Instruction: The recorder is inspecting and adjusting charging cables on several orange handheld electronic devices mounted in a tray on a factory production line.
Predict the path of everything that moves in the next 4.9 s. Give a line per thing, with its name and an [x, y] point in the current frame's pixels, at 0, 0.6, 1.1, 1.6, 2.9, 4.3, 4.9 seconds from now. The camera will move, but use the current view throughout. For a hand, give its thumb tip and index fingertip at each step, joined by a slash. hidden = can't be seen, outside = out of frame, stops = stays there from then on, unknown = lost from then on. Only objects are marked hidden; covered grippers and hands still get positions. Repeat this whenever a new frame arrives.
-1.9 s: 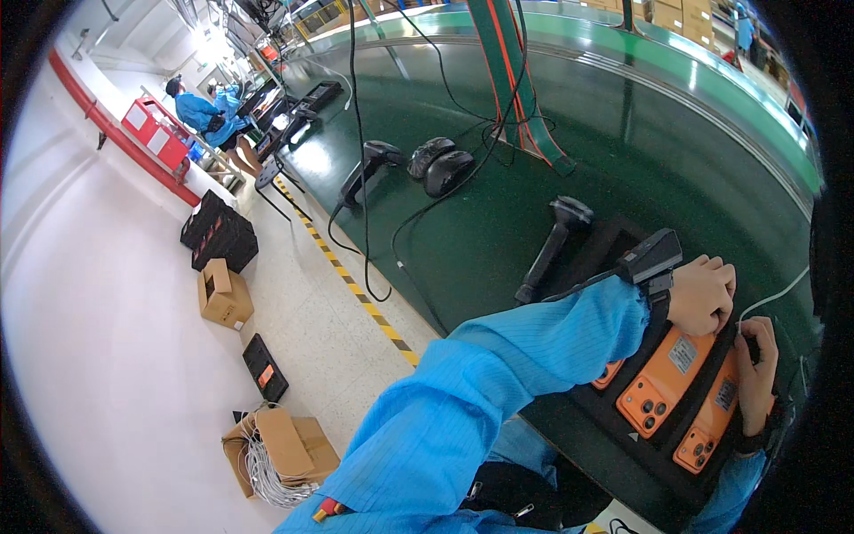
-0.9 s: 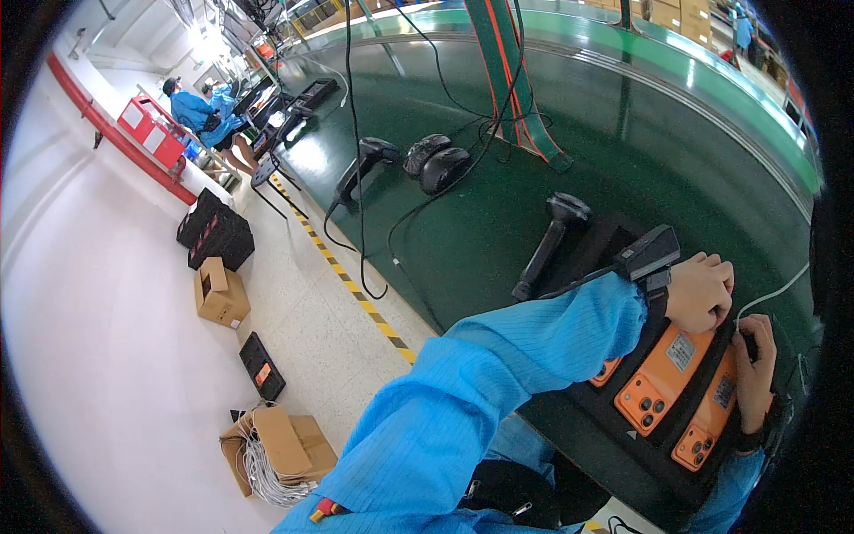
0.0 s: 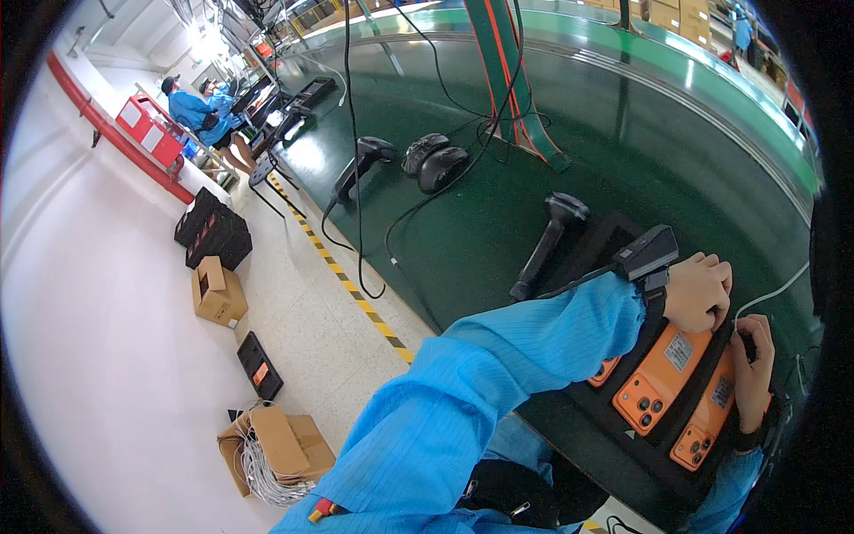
white charging cable: [778, 290] [777, 291] [778, 292] [804, 283] [783, 253] stops
left hand: [706, 323]/[705, 330] [706, 322]/[704, 331] [707, 323]/[706, 332] [708, 329]/[710, 330] [691, 314]/[697, 315] stops
right hand: [738, 339]/[740, 333] [738, 339]/[740, 332] [737, 343]/[741, 335] [736, 344]/[741, 334] [721, 336]/[724, 326] stops

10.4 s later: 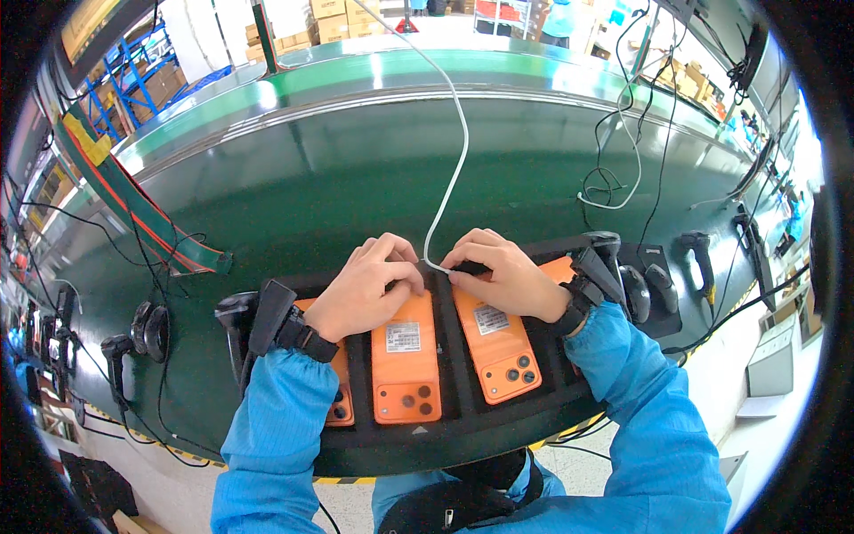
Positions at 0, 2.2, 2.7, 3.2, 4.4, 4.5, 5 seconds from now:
white charging cable: [464, 150] hidden [470, 148] [500, 158] stops
left hand: [406, 289]/[411, 292] [409, 288]/[419, 283] [410, 289]/[418, 284] [439, 278]/[441, 280] [440, 269]/[433, 273] [440, 268]/[434, 272] [446, 265]/[436, 269]

